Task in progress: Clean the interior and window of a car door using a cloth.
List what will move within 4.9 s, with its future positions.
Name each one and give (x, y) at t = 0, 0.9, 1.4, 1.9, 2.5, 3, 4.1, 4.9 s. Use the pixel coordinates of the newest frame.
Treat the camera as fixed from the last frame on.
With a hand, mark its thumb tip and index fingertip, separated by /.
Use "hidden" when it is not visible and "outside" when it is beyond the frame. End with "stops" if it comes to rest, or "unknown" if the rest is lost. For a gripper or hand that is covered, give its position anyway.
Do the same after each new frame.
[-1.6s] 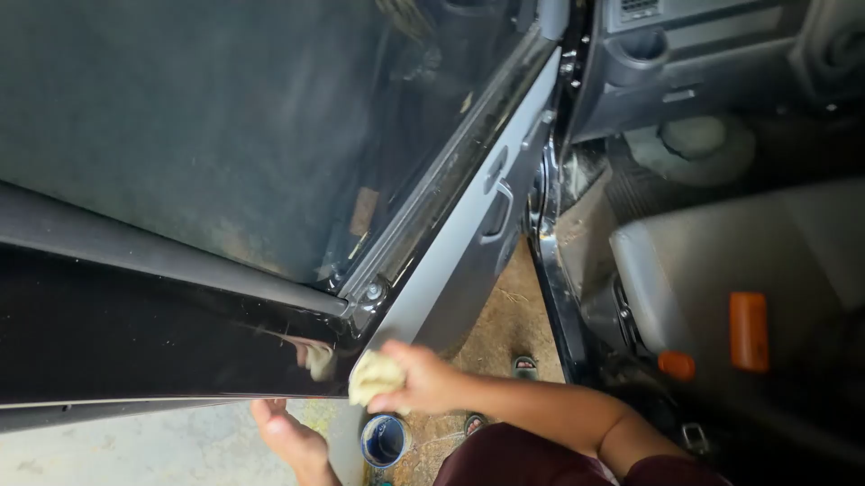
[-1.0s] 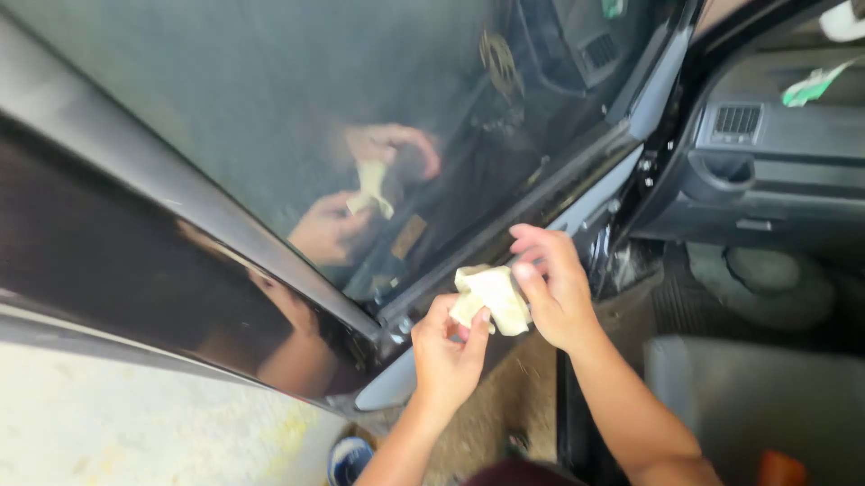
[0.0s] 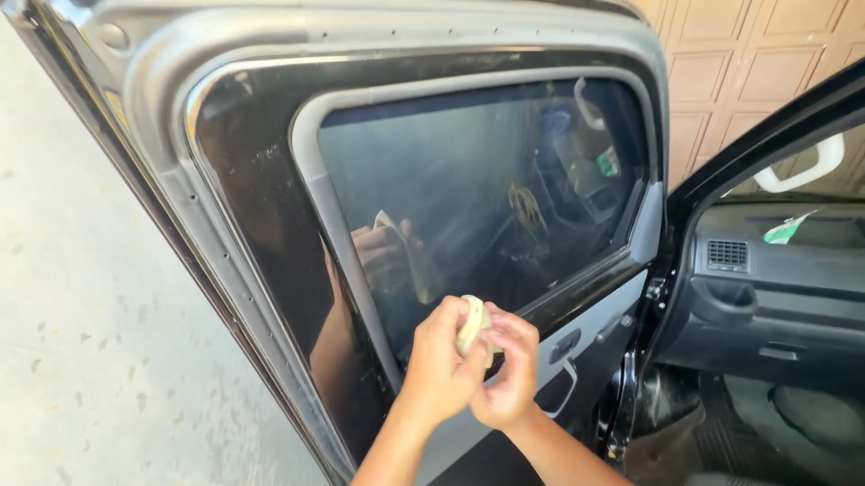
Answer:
pale yellow cloth: (473, 327) (477, 113) (445, 114) (311, 236) (568, 32) (544, 111) (582, 189) (521, 167)
left hand: (481, 335)/(474, 321) (284, 319)/(240, 303) (239, 312)/(218, 295) (243, 315)/(238, 292) (250, 320)/(236, 303) (334, 354)/(288, 336) (371, 388)/(351, 366) (474, 359)/(470, 328)
right hand: (473, 358)/(490, 332) (464, 141)/(470, 122) (415, 145)/(421, 109) (300, 299)/(290, 288) (554, 65)/(560, 60) (516, 138)/(524, 129) (543, 207)/(572, 190) (498, 210)/(506, 173)

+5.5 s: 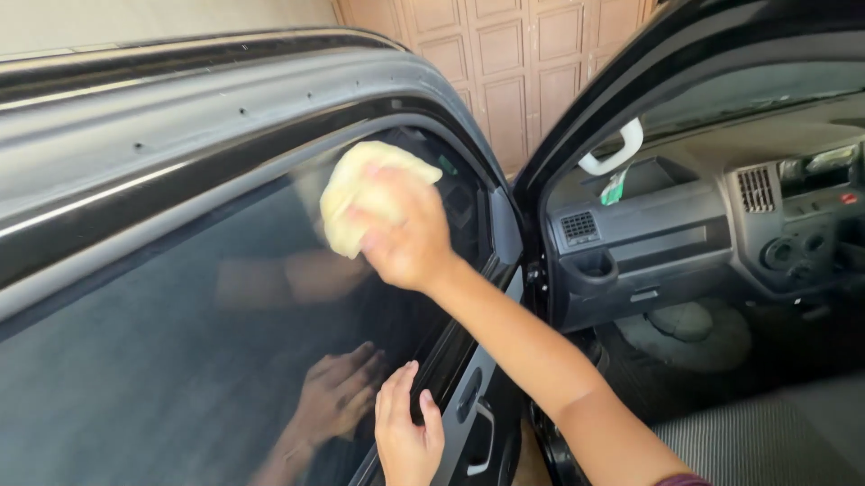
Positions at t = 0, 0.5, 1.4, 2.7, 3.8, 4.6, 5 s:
pale yellow cloth: (368, 192) (414, 196) (459, 267) (444, 379) (412, 412) (430, 373) (335, 464)
left hand: (423, 393)/(410, 363) (428, 395)/(421, 371) (401, 430)/(400, 420) (400, 459)/(399, 453) outside outside outside
right hand: (365, 231)/(358, 199) (400, 233)/(401, 206) (455, 269)/(467, 258) (440, 401)/(441, 388) (409, 438)/(404, 425) (424, 389)/(424, 379) outside/(336, 481)

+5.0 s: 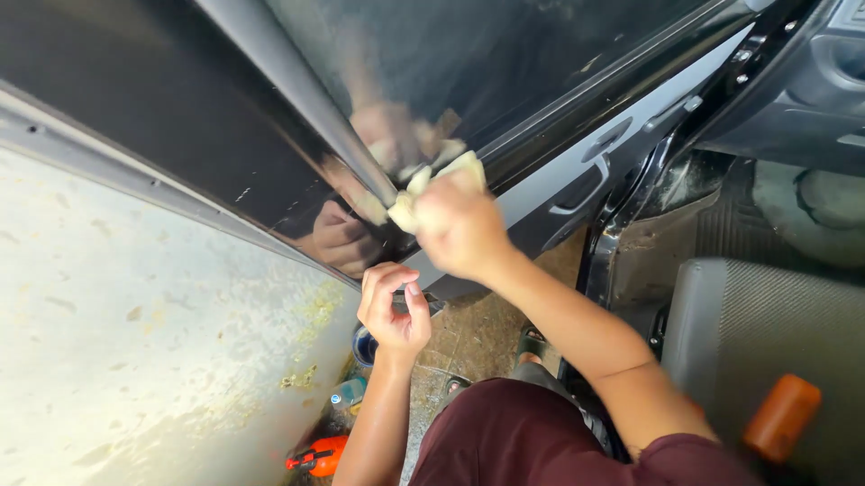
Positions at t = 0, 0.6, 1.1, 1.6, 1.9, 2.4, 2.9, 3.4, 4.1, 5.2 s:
pale yellow cloth: (435, 189) (350, 244) (369, 277) (392, 266) (393, 247) (437, 247) (518, 163) (522, 161) (523, 179) (723, 44)
left hand: (412, 281)/(413, 276) (331, 294)/(325, 280) (289, 261)/(300, 227) (298, 254)/(323, 228) (320, 257)/(336, 236) (336, 261)/(325, 239) (448, 271)/(444, 263) (450, 273)/(450, 268) (461, 266)/(464, 258) (565, 228)/(562, 219)
right hand: (429, 213)/(432, 204) (357, 258)/(355, 228) (378, 292)/(348, 275) (390, 293)/(366, 270) (373, 264)/(374, 247) (438, 244)/(426, 221) (528, 177)/(550, 142) (523, 170)/(521, 164) (536, 184)/(537, 181) (711, 63)/(727, 41)

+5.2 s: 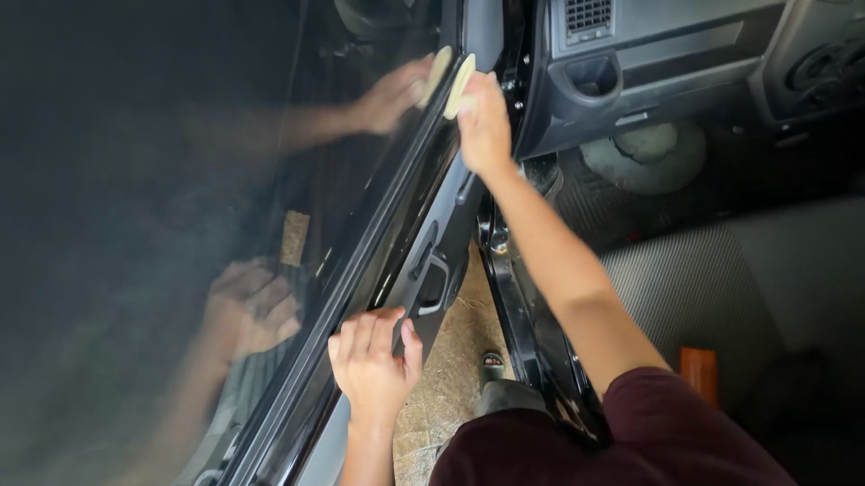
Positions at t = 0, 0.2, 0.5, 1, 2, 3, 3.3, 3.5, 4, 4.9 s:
pale yellow cloth: (461, 88) (442, 131) (456, 92) (424, 155) (437, 162) (441, 46) (475, 92) outside (457, 162) (450, 186)
left hand: (407, 321)/(400, 314) (408, 315)/(403, 311) (413, 314)/(409, 314) (412, 323)/(410, 327) (334, 408)/(333, 408) (394, 329)/(394, 333) (390, 324)/(388, 325) (389, 318)/(388, 318) (411, 300)/(410, 301) (410, 321)/(391, 297)
right hand: (461, 106)/(463, 84) (447, 150)/(450, 127) (459, 121)/(458, 105) (430, 178)/(431, 151) (430, 200)/(420, 185) (431, 80)/(425, 54) (500, 80)/(490, 63) (454, 11)/outside (459, 178)/(454, 162) (442, 202)/(444, 189)

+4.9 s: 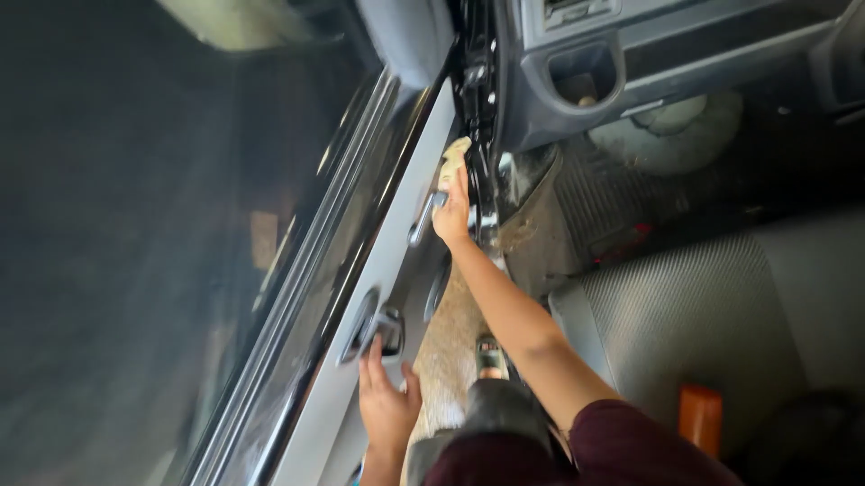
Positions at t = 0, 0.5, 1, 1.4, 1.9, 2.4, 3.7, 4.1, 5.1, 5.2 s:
pale yellow cloth: (454, 162) (469, 152) (465, 145) (463, 154) (450, 212) (441, 241) (429, 293) (433, 292) (442, 291) (437, 300)
left hand: (404, 366)/(380, 340) (415, 332)/(409, 321) (414, 321)/(410, 312) (419, 319)/(413, 303) (416, 328)/(412, 304) (419, 325)/(408, 299) (414, 329)/(403, 305) (416, 328)/(405, 307) (405, 426)/(408, 413) (396, 435)/(397, 424)
right hand: (445, 185)/(448, 165) (455, 215)/(448, 207) (460, 188)/(460, 173) (455, 212)/(455, 192) (438, 233)/(445, 212) (430, 264)/(439, 248) (422, 311)/(430, 294) (451, 274)/(446, 271) (441, 292)/(444, 289) (433, 309)/(431, 312)

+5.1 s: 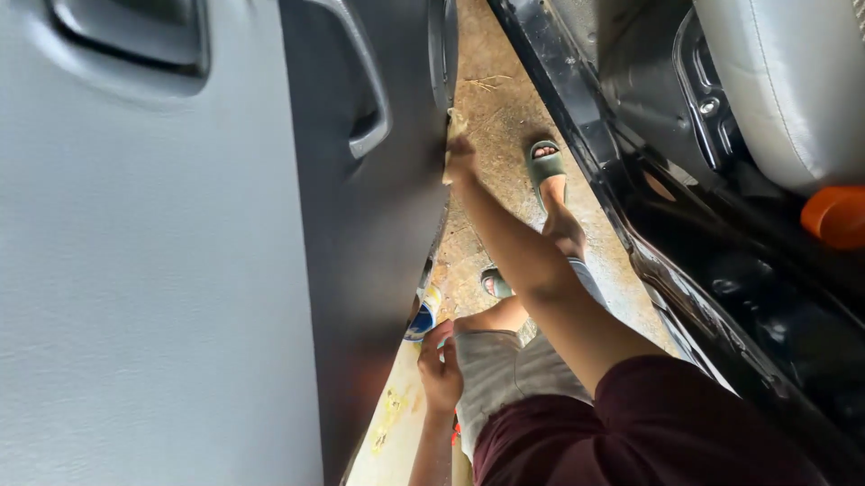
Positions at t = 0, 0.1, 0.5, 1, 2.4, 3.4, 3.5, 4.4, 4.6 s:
pale yellow cloth: (454, 139) (450, 156) (457, 153) (453, 175) (426, 327) hidden hidden hidden hidden
left hand: (448, 341)/(448, 324) (441, 349)/(439, 335) (433, 365)/(433, 352) (457, 340)/(455, 318) (441, 427)/(445, 409) outside outside outside outside
right hand: (454, 141)/(457, 136) (448, 170)/(447, 175) (449, 164)/(455, 153) (457, 168)/(454, 169) (431, 315)/(427, 284) unknown

